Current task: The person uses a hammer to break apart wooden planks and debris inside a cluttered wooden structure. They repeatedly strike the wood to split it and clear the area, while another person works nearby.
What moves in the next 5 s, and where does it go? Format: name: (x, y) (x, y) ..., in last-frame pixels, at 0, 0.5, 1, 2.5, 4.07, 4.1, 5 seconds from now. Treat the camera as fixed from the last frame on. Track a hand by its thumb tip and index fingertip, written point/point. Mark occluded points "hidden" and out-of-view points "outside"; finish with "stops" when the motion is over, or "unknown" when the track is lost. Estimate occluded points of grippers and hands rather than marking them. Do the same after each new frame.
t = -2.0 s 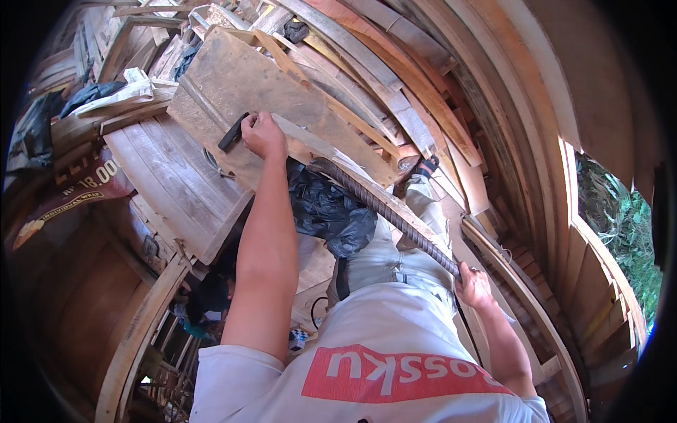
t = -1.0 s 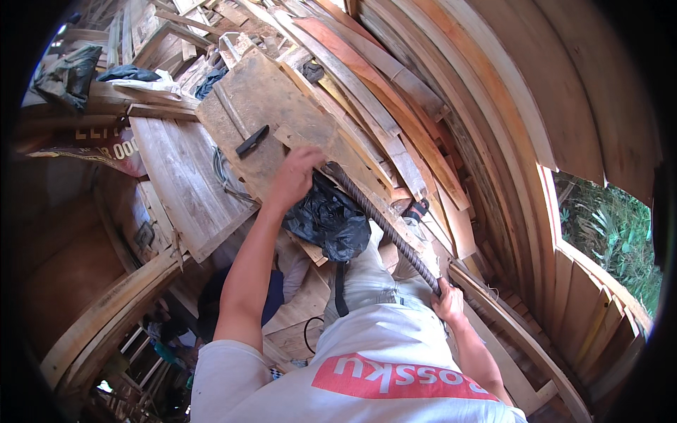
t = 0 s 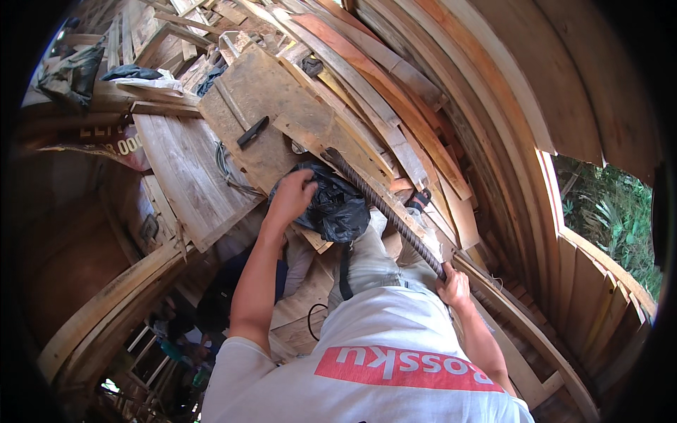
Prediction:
broken wooden plank with nails: (341, 163) (340, 164) (336, 189) (401, 243) (422, 238) (419, 238) (336, 257)
ribbed steel pry bar: (389, 213) (390, 220) (444, 212) (504, 262) (524, 217) (524, 216) (531, 229)
left hand: (314, 185)/(310, 173) (308, 132)/(289, 139) (272, 152)/(282, 143) (304, 237)/(301, 194) (370, 251)/(350, 229) (370, 252)/(349, 231) (330, 266)/(318, 255)
right hand: (442, 282)/(445, 272) (441, 288)/(444, 279) (453, 291)/(458, 285) (478, 257)/(477, 258) (515, 207)/(517, 213) (515, 208)/(515, 213) (302, 129)/(291, 117)

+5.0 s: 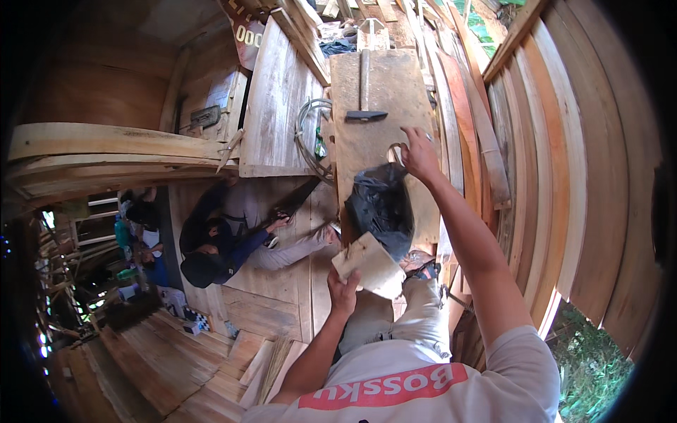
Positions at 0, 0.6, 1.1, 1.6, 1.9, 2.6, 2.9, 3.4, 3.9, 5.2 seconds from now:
broken wooden plank with nails: (370, 268) (309, 271) (355, 252) (440, 293) (425, 292) (399, 302) (396, 288) (400, 270) (402, 303) (391, 276)
hammer with wooden handle: (365, 102) (373, 108) (501, 250) (499, 324) (480, 308) (505, 342) (491, 360) (488, 398) (514, 422) (503, 411)
left hand: (358, 271)/(350, 255) (264, 266)/(289, 251) (351, 243)/(337, 230) (440, 297)/(424, 269) (369, 288)/(390, 238) (371, 304)/(371, 263) (351, 272)/(391, 263) (365, 239)/(398, 243) (382, 270)/(413, 286) (361, 253)/(387, 249)
right hand: (409, 146)/(408, 129) (385, 121)/(389, 119) (528, 223)/(517, 217) (526, 298)/(513, 302) (475, 308)/(472, 303) (476, 366)/(500, 335) (470, 384)/(484, 364) (479, 408)/(503, 394) outside/(513, 416) (493, 418)/(514, 404)

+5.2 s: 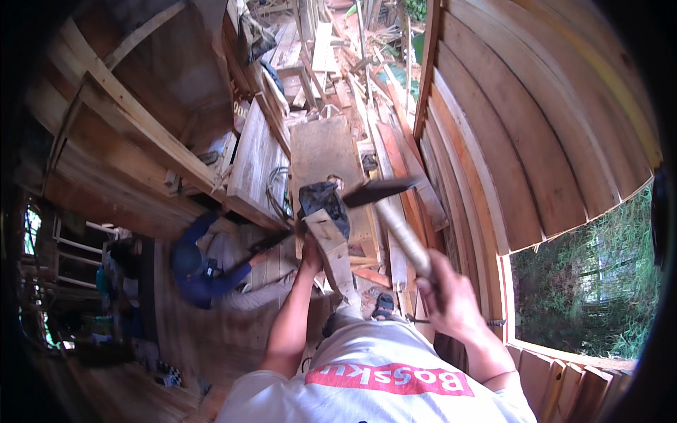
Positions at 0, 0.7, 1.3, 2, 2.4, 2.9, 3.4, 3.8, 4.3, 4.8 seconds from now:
broken wooden plank with nails: (332, 252) (344, 241) (341, 236) (346, 229) (355, 230) (338, 230) (343, 235) (346, 231) (343, 231) (337, 235)
hammer with wooden handle: (395, 220) (391, 225) (416, 221) (378, 225) (378, 214) (371, 226) (403, 218) (388, 221) (446, 208) (456, 215)
left hand: (306, 228)/(327, 231) (310, 222)/(324, 218) (314, 215)/(327, 210) (311, 211)/(322, 211) (330, 213)/(332, 209) (301, 209)/(315, 203) (312, 216)/(323, 210) (300, 212)/(316, 201) (295, 215)/(314, 202) (302, 212)/(319, 206)
right hand: (424, 281)/(430, 250) (417, 283)/(427, 253) (429, 280)/(441, 251) (414, 279)/(422, 252) (412, 267)/(418, 242) (406, 281)/(413, 254) (410, 277)/(421, 251) (398, 279)/(408, 250) (426, 276)/(439, 250) (426, 270)/(442, 241)

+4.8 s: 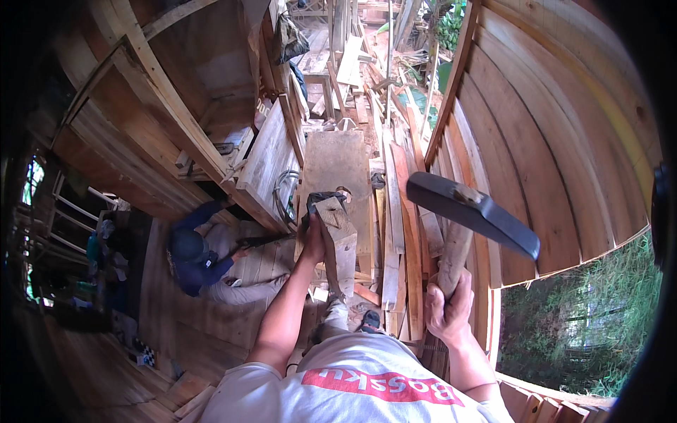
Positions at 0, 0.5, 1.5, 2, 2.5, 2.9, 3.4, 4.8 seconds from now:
broken wooden plank with nails: (338, 245) (336, 247) (337, 251) (345, 257) (346, 252) (346, 257) (351, 251) (349, 257)
hammer with wooden handle: (459, 239) (412, 225) (393, 216) (477, 198) (462, 199) (487, 193) (406, 216) (397, 215)
left hand: (308, 218)/(324, 215) (304, 213)/(336, 229) (307, 221)/(324, 218) (317, 217)/(329, 216) (320, 211)/(333, 213) (323, 213)/(335, 216) (319, 211)/(332, 213) (319, 206)/(332, 210)
right hand: (425, 287)/(442, 261) (414, 277)/(426, 255) (418, 273)/(428, 256) (443, 269)/(453, 253) (430, 270)/(439, 252) (436, 268)/(449, 247) (415, 283)/(425, 257) (415, 283)/(425, 250)

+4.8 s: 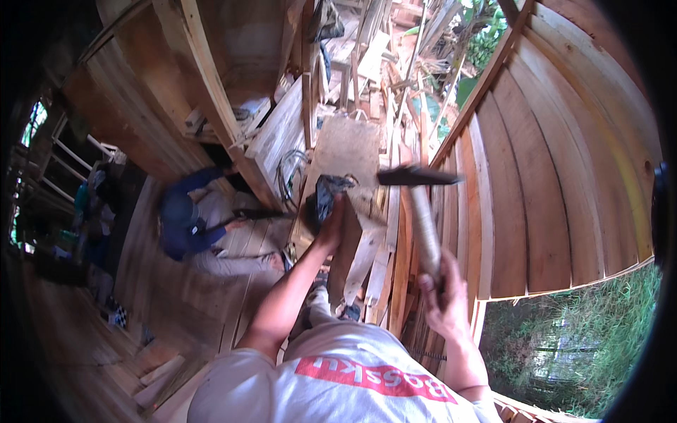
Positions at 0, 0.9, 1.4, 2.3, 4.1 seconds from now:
broken wooden plank with nails: (357, 243) (356, 244) (353, 240) (349, 245) (334, 244)
hammer with wooden handle: (421, 208) (448, 208) (459, 215) (404, 230) (423, 231)
left hand: (338, 186)/(345, 193) (333, 198)/(342, 202) (333, 193)/(339, 195) (331, 200)/(334, 197) (339, 245)/(329, 223)
right hand: (428, 277)/(442, 247) (439, 282)/(456, 250) (436, 283)/(450, 252) (421, 289)/(432, 260) (421, 298)/(432, 277)

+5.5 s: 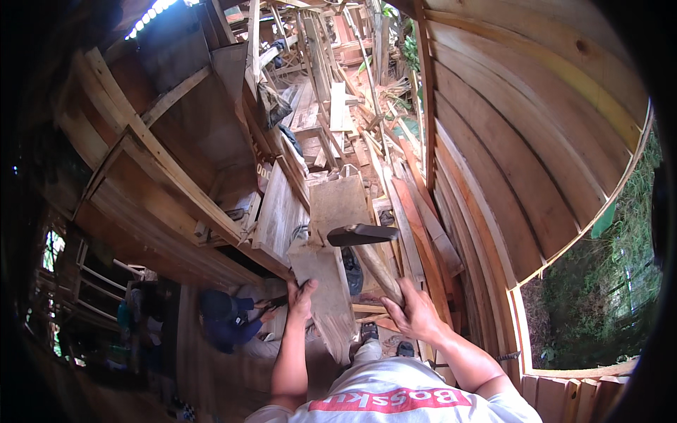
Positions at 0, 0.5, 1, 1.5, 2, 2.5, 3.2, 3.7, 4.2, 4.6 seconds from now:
broken wooden plank with nails: (326, 296) (333, 283) (331, 283) (326, 279) (329, 280) (334, 276) (334, 274) (335, 275) (304, 286) (304, 295)
hammer with wooden handle: (370, 257) (432, 238) (427, 221) (369, 221) (424, 190) (451, 179) (448, 180) (430, 202) (409, 247) (386, 261)
left hand: (314, 280)/(306, 264) (316, 271)/(318, 252) (317, 267)/(321, 250) (309, 264)/(311, 251) (312, 264)/(314, 250) (317, 259)/(320, 245) (315, 257)/(316, 240) (318, 255)/(313, 244) (270, 267)/(280, 256) (275, 287)/(273, 280)
right hand: (384, 300)/(396, 287) (410, 274)/(421, 270) (407, 263)/(413, 255) (408, 266)/(404, 256) (417, 249)/(422, 242) (420, 236)/(424, 231) (423, 236)/(423, 231) (426, 261)/(432, 245) (409, 291)/(409, 282) (385, 320)/(387, 298)

